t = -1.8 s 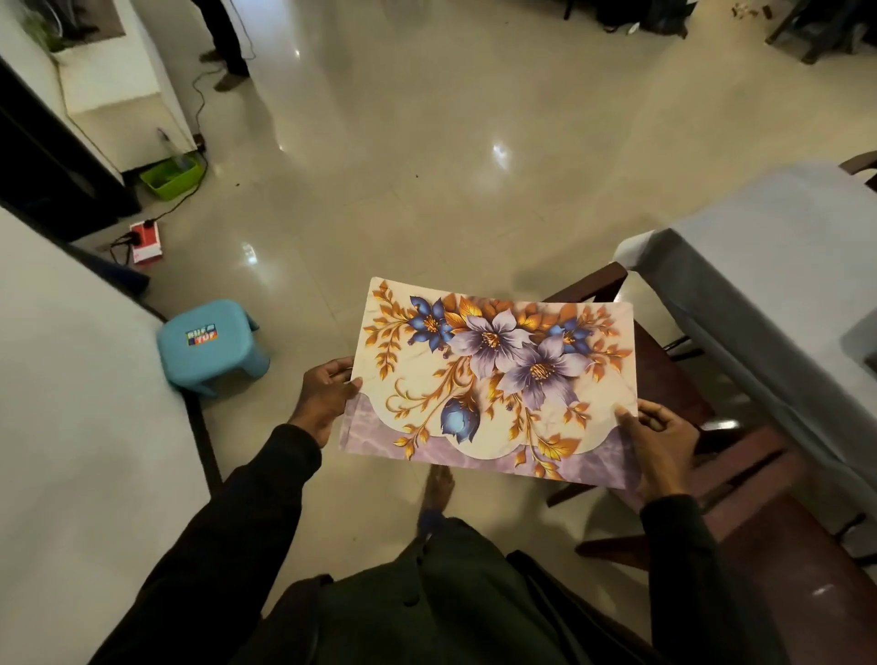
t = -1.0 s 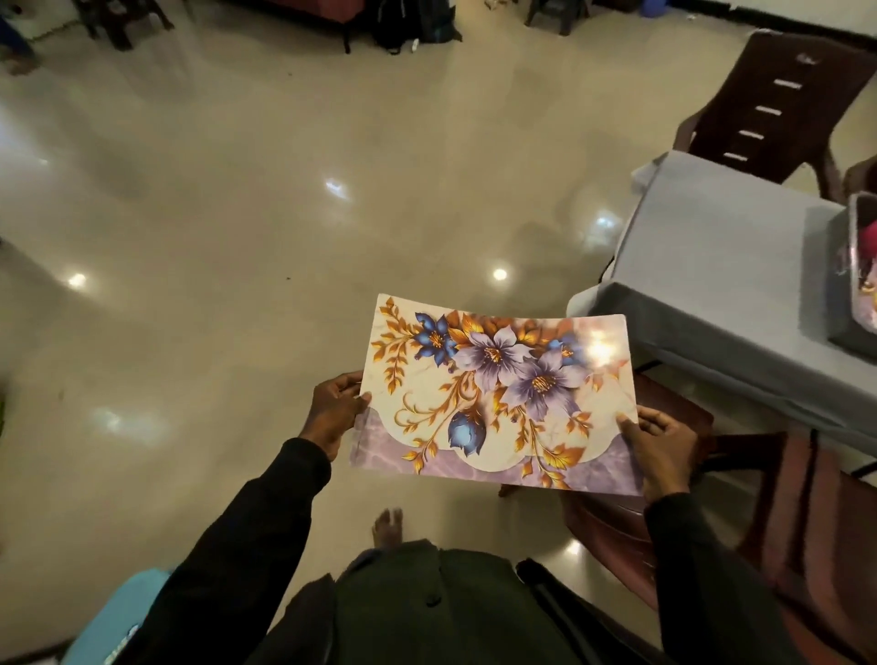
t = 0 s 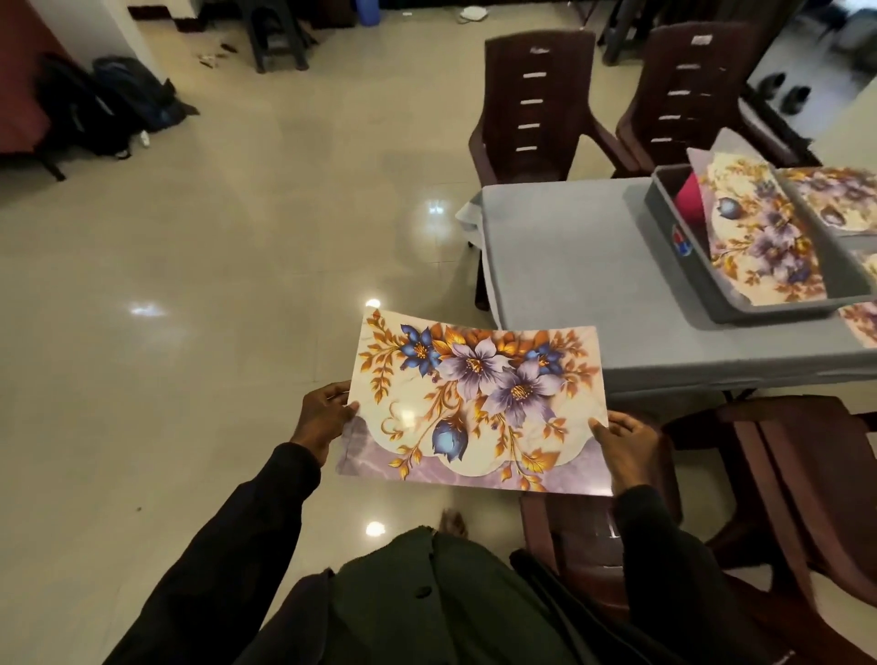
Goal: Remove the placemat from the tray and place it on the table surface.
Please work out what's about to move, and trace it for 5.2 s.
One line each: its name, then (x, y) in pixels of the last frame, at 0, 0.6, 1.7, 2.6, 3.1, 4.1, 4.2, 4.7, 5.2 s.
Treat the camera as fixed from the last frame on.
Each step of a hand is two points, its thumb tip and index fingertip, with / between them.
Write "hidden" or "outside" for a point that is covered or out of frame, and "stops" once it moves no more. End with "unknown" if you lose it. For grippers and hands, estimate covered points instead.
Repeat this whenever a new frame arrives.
floral placemat: (477, 404) (511, 335) (539, 300) (571, 311) (578, 335) (585, 342) stops
left hand: (360, 401)/(360, 390) (435, 266)/(439, 261) (502, 204)/(506, 207) (534, 269)/(550, 257) (513, 299)/(565, 287) (500, 293)/(536, 292) (505, 291)/(536, 292) stops
right hand: (591, 421)/(601, 418) (589, 362)/(599, 367) (578, 344)/(587, 346) (520, 322)/(555, 317) (517, 349)/(543, 330) (512, 339)/(544, 324) stops

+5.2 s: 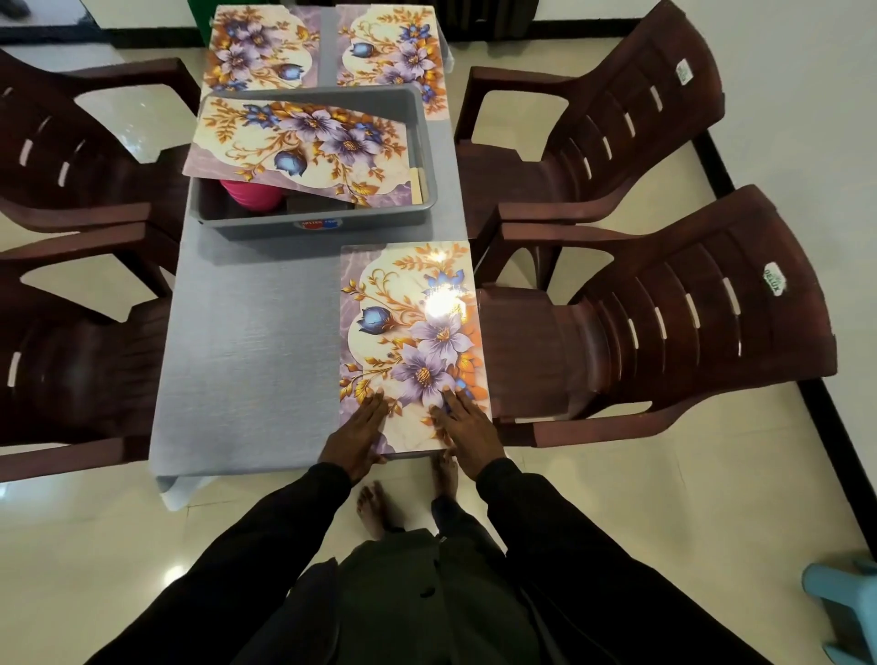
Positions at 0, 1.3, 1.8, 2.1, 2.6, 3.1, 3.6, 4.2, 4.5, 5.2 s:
floral placemat: (304, 149) (304, 149) (293, 139) (302, 145) (262, 176) (237, 200) (261, 296) (303, 350) (300, 351) (267, 354)
left hand: (383, 442)/(386, 401) (261, 309)/(265, 308) (191, 173)/(189, 170) (205, 143)/(199, 144) (161, 206)/(154, 201) (123, 251)/(115, 247) (132, 347)/(127, 341) (186, 415)/(182, 404) (178, 409)/(176, 398) (182, 399)/(179, 385)
right hand: (454, 445)/(435, 405) (403, 312)/(386, 308) (374, 190)/(364, 183) (385, 176)/(380, 172) (375, 167)/(381, 169) (334, 177)/(341, 170) (362, 286)/(368, 275) (397, 334)/(409, 325) (402, 333)/(414, 325) (291, 376)/(318, 329)

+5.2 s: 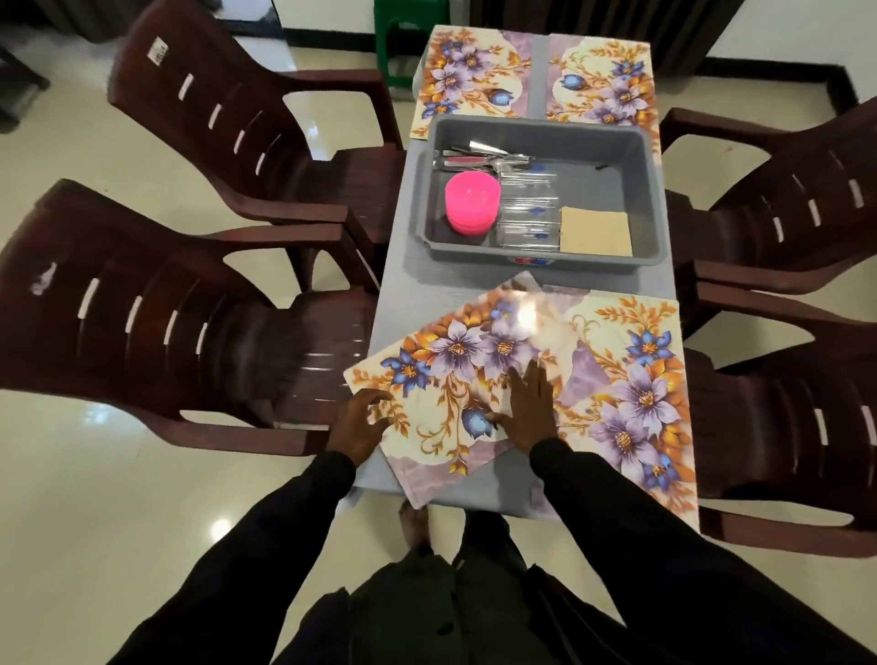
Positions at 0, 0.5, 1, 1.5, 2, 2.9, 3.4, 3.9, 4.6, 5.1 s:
floral placemat: (463, 384) (465, 389) (446, 376) (440, 372) (441, 371) (444, 369) (442, 371) (444, 367) (445, 370) (440, 385)
left hand: (393, 418)/(389, 403) (396, 477)/(399, 417) (396, 484)/(391, 426) (378, 495)/(384, 433) (373, 488)/(383, 432) (375, 485)/(384, 431) (377, 483)/(386, 431) (377, 484)/(386, 432) (391, 472)/(388, 429) (388, 448)/(396, 434)
right hand: (486, 412)/(517, 368) (467, 422)/(463, 385) (449, 498)/(452, 442) (443, 492)/(446, 436) (441, 494)/(444, 438) (445, 495)/(446, 439) (445, 492)/(446, 439) (448, 496)/(448, 441) (438, 486)/(452, 439) (461, 472)/(468, 442)

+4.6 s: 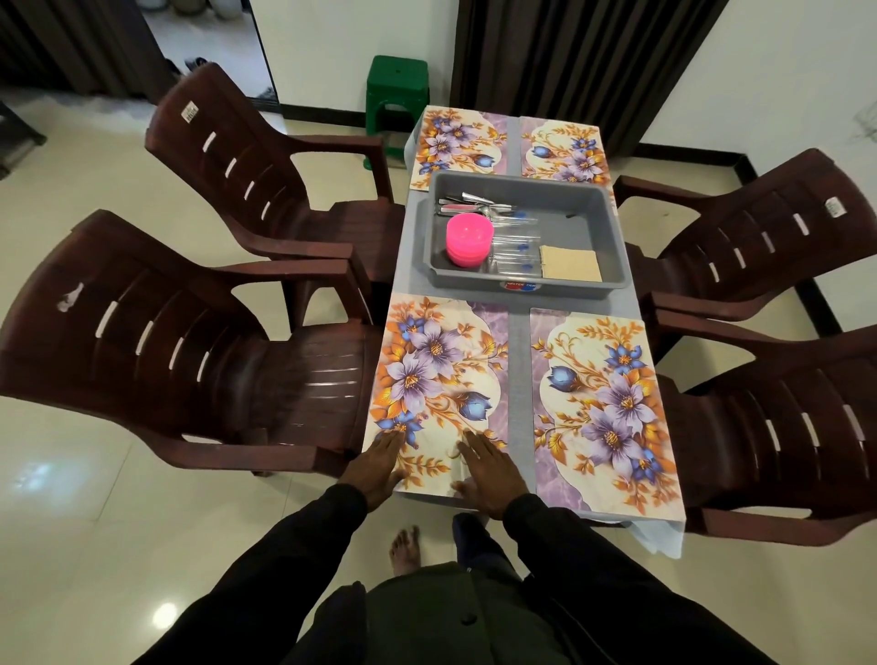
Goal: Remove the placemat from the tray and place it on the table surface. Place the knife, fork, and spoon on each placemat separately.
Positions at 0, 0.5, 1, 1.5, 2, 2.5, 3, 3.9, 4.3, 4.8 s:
floral placemat: (440, 394) (431, 409) stops
steel fork: hidden hidden hidden hidden hidden hidden hidden hidden (498, 190) (520, 197)
left hand: (407, 470)/(402, 431) (405, 445)/(412, 433) (440, 388)/(442, 387) (447, 343)/(455, 342) (442, 262)/(449, 258) (453, 222)/(459, 220) (452, 182)/(456, 183) (451, 193)/(457, 188) (450, 192)/(455, 186) (450, 204)/(458, 193)
right hand: (451, 482)/(461, 440) (472, 466)/(476, 440) (503, 396)/(504, 392) (507, 362)/(498, 358) (515, 296)/(505, 292) (529, 241)/(519, 235) (489, 196)/(491, 198) (486, 214)/(483, 208) (510, 201)/(504, 196) (541, 207)/(533, 208)

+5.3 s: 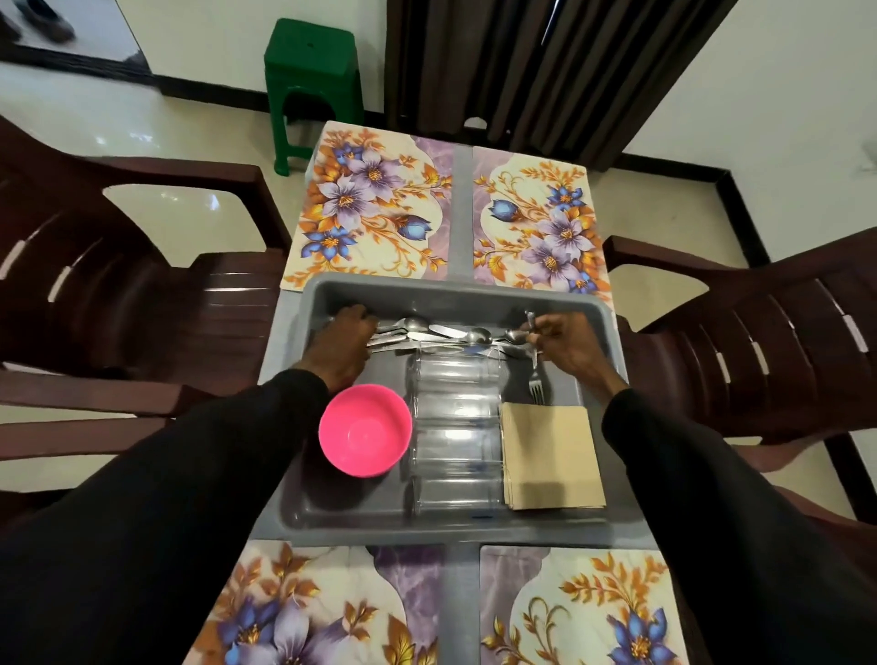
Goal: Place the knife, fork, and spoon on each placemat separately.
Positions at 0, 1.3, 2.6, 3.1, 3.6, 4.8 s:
steel fork: (534, 362) hidden (526, 382) stops
bunch of table knives: hidden (484, 337) (549, 338) (558, 325) (478, 330) (486, 334)
left hand: (362, 355)/(369, 333) (368, 341)/(368, 337) (366, 335)/(363, 336) (360, 342)/(369, 331) (381, 365)/(368, 359) (370, 367)/(360, 367)
right hand: (525, 341)/(522, 333) (510, 356)/(517, 357) (583, 335)/(583, 333) (600, 322)/(599, 321) (524, 325)/(526, 326) (522, 333)/(524, 330)

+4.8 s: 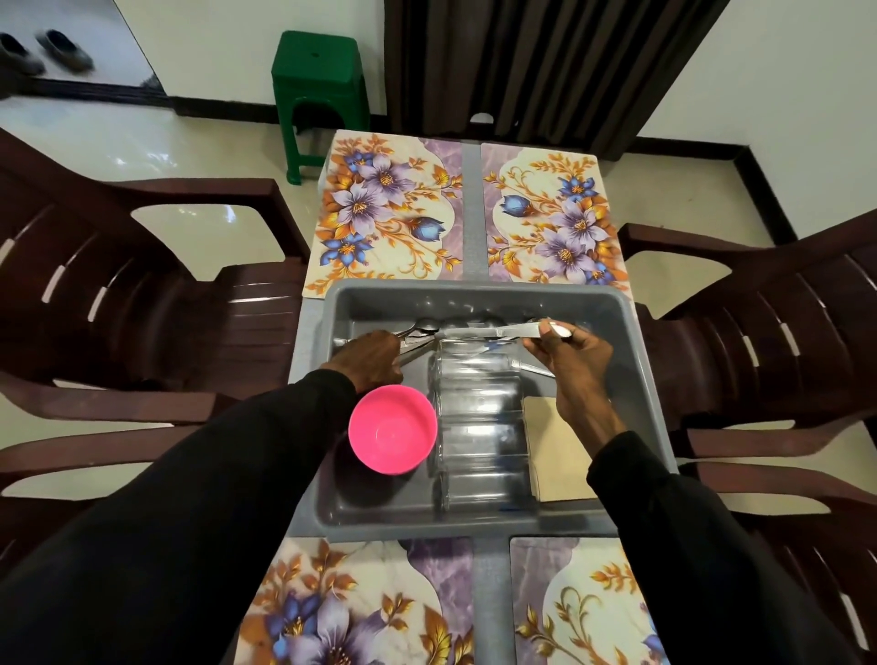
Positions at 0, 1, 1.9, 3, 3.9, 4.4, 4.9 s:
bunch of table knives: (504, 330) (373, 365) (310, 373) (303, 479) outside outside outside
steel table knife: hidden hidden (371, 355) (468, 388) outside outside outside
left hand: (393, 368)/(383, 369) (376, 354)/(382, 365) (320, 363)/(322, 354) (312, 467)/(333, 445) outside outside outside
right hand: (541, 328)/(542, 325) (400, 311)/(410, 306) (402, 355)/(395, 349) (481, 357)/(478, 355) outside outside outside

